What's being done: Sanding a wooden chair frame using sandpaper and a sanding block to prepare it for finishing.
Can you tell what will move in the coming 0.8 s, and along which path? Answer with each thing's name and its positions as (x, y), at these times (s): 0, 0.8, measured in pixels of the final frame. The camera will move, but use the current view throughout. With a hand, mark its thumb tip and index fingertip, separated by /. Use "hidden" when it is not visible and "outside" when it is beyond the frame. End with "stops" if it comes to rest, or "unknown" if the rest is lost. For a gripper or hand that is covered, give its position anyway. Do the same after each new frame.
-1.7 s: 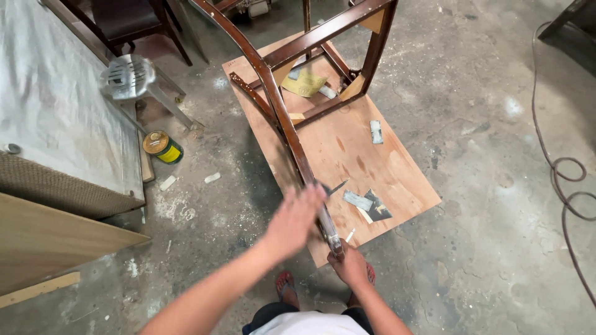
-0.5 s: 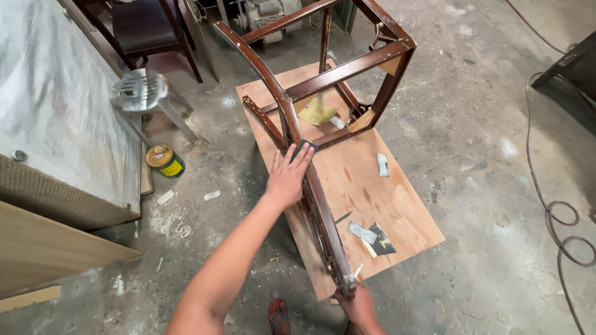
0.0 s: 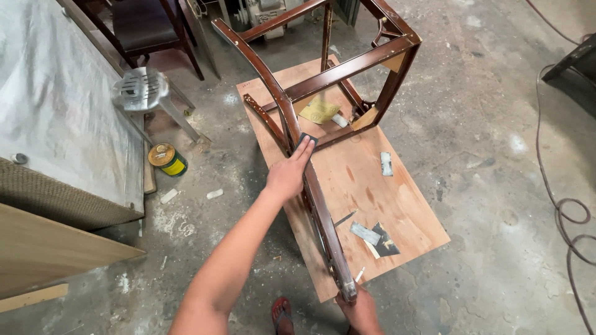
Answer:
folded dark sandpaper piece: (306, 141) (316, 177)
left hand: (287, 178)/(313, 145) (293, 203)/(316, 173)

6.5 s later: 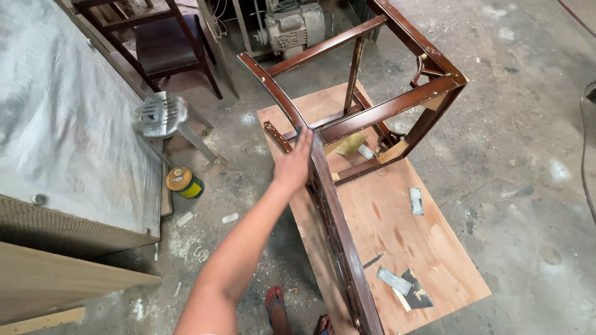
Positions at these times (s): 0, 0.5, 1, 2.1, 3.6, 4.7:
folded dark sandpaper piece: (306, 134) (316, 149) (312, 152) outside (358, 246) (343, 224)
left hand: (298, 165)/(312, 133) (304, 181)/(320, 151) (297, 181)/(317, 149) outside (327, 270)/(358, 253) (333, 226)/(331, 219)

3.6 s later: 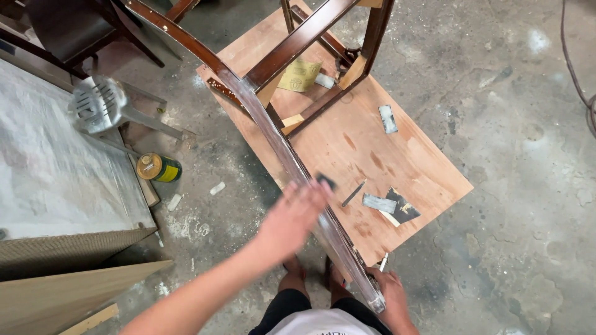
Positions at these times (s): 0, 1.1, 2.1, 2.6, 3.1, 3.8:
folded dark sandpaper piece: (323, 183) (294, 168) (298, 190) (330, 225) (362, 267) (300, 192)
left hand: (298, 216)/(324, 190) (284, 173)/(280, 166) (311, 223)/(336, 211) (342, 265)/(353, 258) (370, 316)/(385, 304) (304, 238)/(339, 232)
right hand: (360, 293)/(365, 270) (366, 289)/(365, 268) (364, 289)/(363, 269) (361, 288)/(361, 268) (368, 278)/(361, 272) (361, 287)/(362, 267)

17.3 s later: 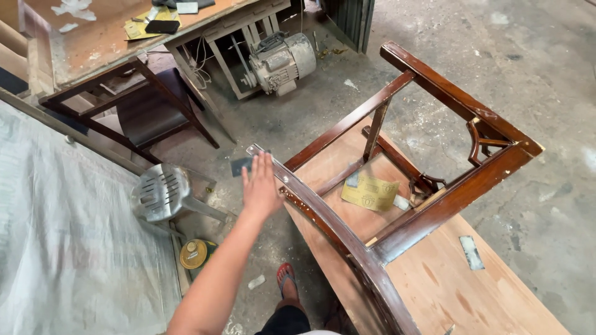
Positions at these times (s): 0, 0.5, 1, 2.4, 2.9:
folded dark sandpaper piece: (246, 166) (239, 156) (243, 161) hidden hidden
left hand: (282, 198)/(268, 156) (277, 187)/(263, 147) (275, 190)/(268, 155) unknown

